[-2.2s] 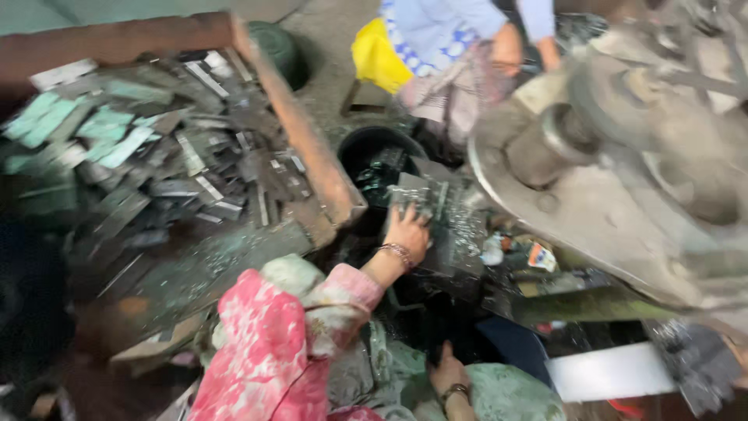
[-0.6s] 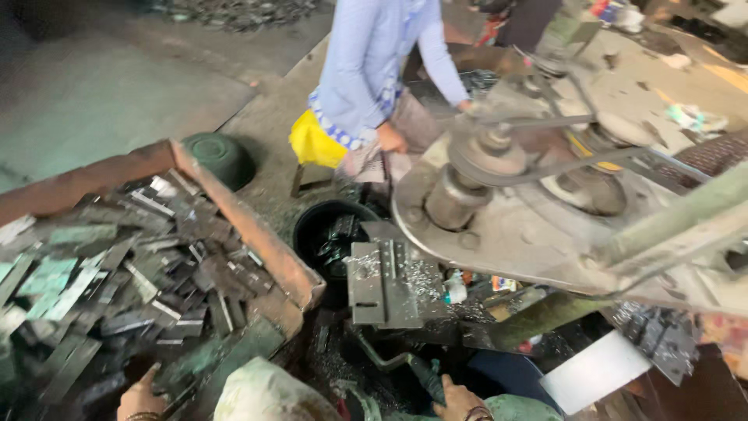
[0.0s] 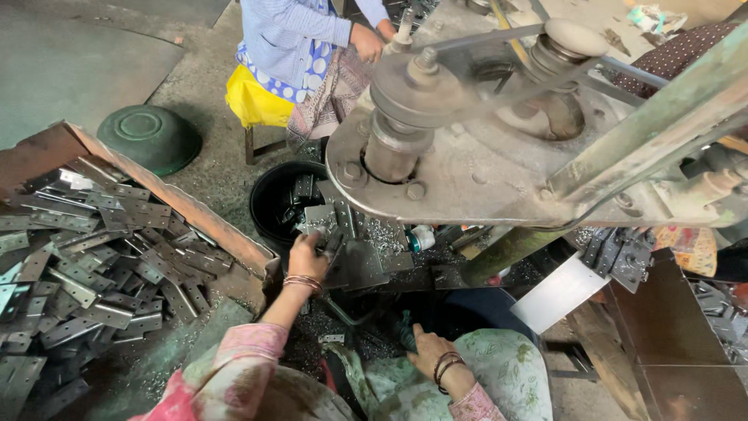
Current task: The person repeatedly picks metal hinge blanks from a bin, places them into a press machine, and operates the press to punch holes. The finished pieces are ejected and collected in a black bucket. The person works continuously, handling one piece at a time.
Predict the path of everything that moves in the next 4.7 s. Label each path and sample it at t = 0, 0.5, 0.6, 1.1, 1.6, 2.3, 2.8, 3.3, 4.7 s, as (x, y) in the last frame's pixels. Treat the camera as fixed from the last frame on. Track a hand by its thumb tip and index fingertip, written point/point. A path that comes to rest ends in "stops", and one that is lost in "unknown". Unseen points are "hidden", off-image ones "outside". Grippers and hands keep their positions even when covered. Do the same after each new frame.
metal hinge: (332, 246) (365, 265) (366, 265) (357, 245) (358, 241) (356, 233) (350, 223) (353, 216) (383, 280)
bent lever with dark green grip: (407, 332) (408, 335) (409, 334) (410, 334) (409, 354) (410, 341) (407, 348) (406, 350) hidden
left hand: (324, 251)/(319, 231) (362, 295)/(355, 278) (362, 295)/(357, 281) (360, 277)/(354, 272) (358, 278)/(352, 272) (355, 262)/(348, 254) (356, 258)/(349, 250) (354, 252)/(348, 239) (349, 285)/(356, 272)
right hand: (410, 356)/(418, 332) (410, 356)/(420, 330) (411, 355)/(420, 329) (410, 360)/(420, 332) (405, 362)/(418, 333) (408, 363)/(417, 334) (405, 359)/(418, 332) (405, 360)/(417, 330) (393, 299)/(406, 277)

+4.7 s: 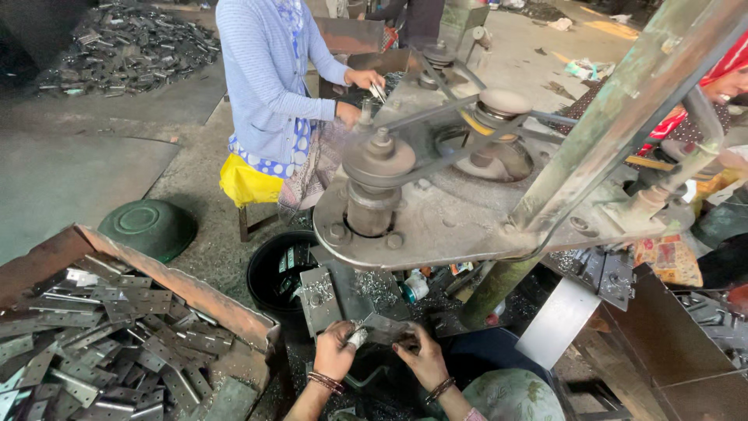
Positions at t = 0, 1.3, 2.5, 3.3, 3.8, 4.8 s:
metal hinge: (383, 331) (351, 305) (349, 304) (348, 294) (346, 285) hidden
bent lever with dark green grip: hidden (428, 410) (420, 408) (420, 393) (420, 397) (418, 365)
left hand: (351, 341)/(357, 326) (358, 333)/(349, 322) (354, 339)/(348, 326) (353, 316)/(345, 309) (356, 324)/(347, 314) (248, 315)/(241, 308)
right hand: (397, 348)/(406, 325) outside/(439, 391) outside/(427, 389) outside/(427, 388) (429, 420)/(427, 381) (437, 400)/(426, 357)

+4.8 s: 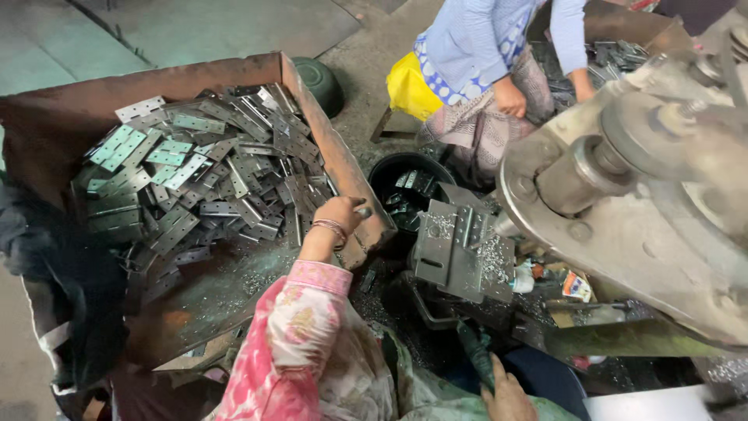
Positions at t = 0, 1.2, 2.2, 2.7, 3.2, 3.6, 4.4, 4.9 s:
metal hinge: (361, 212) hidden (454, 265) (468, 255) (466, 244) stops
bent lever with dark green grip: (476, 351) hidden (479, 377) (488, 372) (476, 378) (473, 384) (471, 380) (473, 376)
left hand: (367, 212)/(364, 202) (325, 216)/(305, 198) (445, 311)/(445, 292) (468, 308)/(468, 288) (465, 294)/(459, 285) (459, 291)/(456, 276) (457, 264)/(453, 256) (458, 267)/(451, 258)
right hand: (475, 390)/(488, 350) (460, 361)/(466, 332) (468, 397)/(482, 361) (479, 396)/(493, 360) (477, 400)/(485, 367) (459, 402)/(475, 367) stops

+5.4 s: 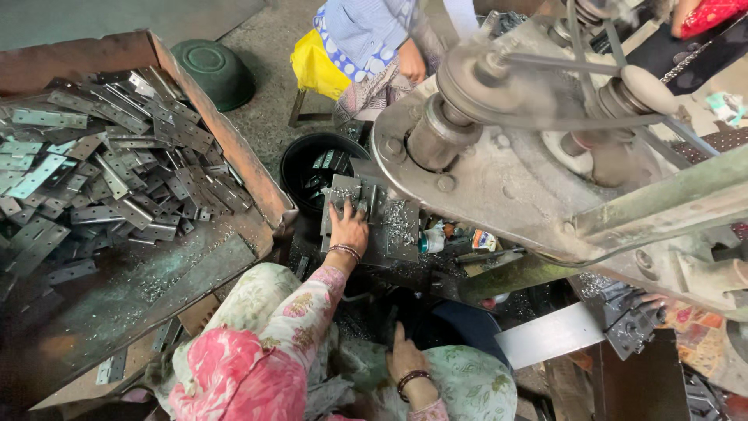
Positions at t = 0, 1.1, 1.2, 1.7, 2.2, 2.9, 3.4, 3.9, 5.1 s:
metal hinge: (373, 202) (366, 259) (368, 258) (403, 249) (367, 241) (370, 223) (372, 213) (372, 202) hidden
bent lever with dark green grip: (390, 333) (388, 330) (389, 329) (404, 344) (398, 339) (392, 332) (391, 333) (390, 337) (393, 301)
left hand: (365, 226)/(362, 221) (351, 286)/(355, 270) (354, 284)/(357, 269) (370, 252)/(375, 241) (367, 270)/(359, 258) (363, 249)/(361, 238) (362, 238)/(360, 230) (366, 224)/(362, 219) (183, 204)/(167, 205)
right hand: (381, 351)/(394, 319) (392, 347)/(403, 316) (391, 342)/(403, 311) (404, 268)/(413, 258) (382, 298)/(385, 273) (383, 359)/(395, 325) (385, 356)/(396, 323) (378, 353)/(393, 330) (396, 325)/(408, 294)

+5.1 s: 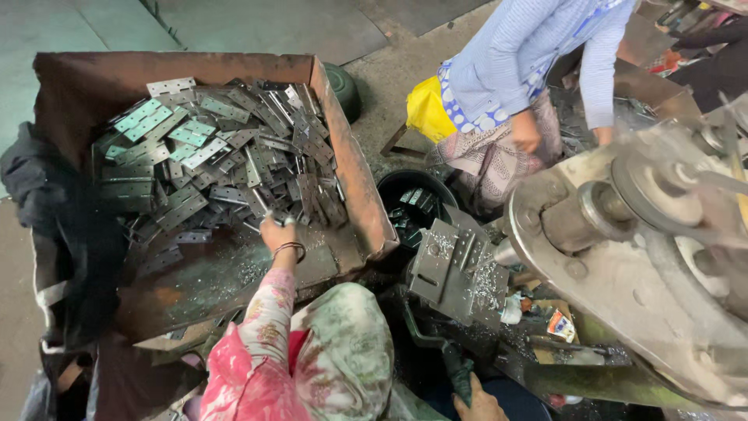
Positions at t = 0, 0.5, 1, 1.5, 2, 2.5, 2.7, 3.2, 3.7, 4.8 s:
metal hinge: (267, 210) (251, 217) (305, 242) (454, 299) (461, 272) (463, 270) (463, 265) (462, 262) (462, 262) (451, 304)
bent lever with dark green grip: (457, 371) (452, 373) (446, 375) (460, 392) (457, 390) (440, 407) (449, 394) (445, 399) (436, 403) (448, 394)
left hand: (293, 212)/(279, 209) (255, 206)/(229, 198) (316, 242)/(306, 224) (442, 320)/(449, 301) (453, 322)/(448, 311) (446, 317)/(447, 302) (446, 307)/(445, 296) (446, 296)/(442, 288) (448, 286)/(444, 280) (434, 327)/(431, 317)

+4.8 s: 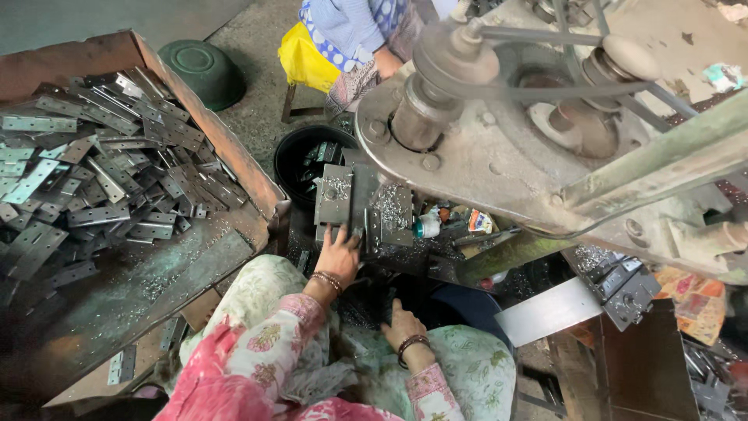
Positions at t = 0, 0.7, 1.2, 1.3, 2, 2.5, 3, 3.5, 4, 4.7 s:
metal hinge: (366, 230) (399, 252) (364, 229) (365, 227) (367, 215) (365, 212) (367, 198) (365, 201) (365, 193) (364, 195)
bent lever with dark green grip: (388, 308) hidden hidden hidden (397, 315) (387, 325) (389, 322) (387, 324) (392, 312) (388, 322)
left hand: (356, 256)/(353, 249) (374, 249)/(374, 242) (355, 247)/(354, 230) (361, 253)/(356, 240) (368, 242)/(362, 235) (363, 240)/(356, 235) (360, 226)/(356, 221) (361, 229)/(355, 226) (359, 219)/(356, 212) (358, 224)/(353, 217)
right hand: (384, 329)/(397, 309) (408, 263)/(415, 255) (382, 271)/(382, 251) (381, 275)/(383, 257) (387, 337)/(399, 313) (384, 334)/(401, 307) (384, 334)/(402, 308) (382, 333)/(399, 311) stops

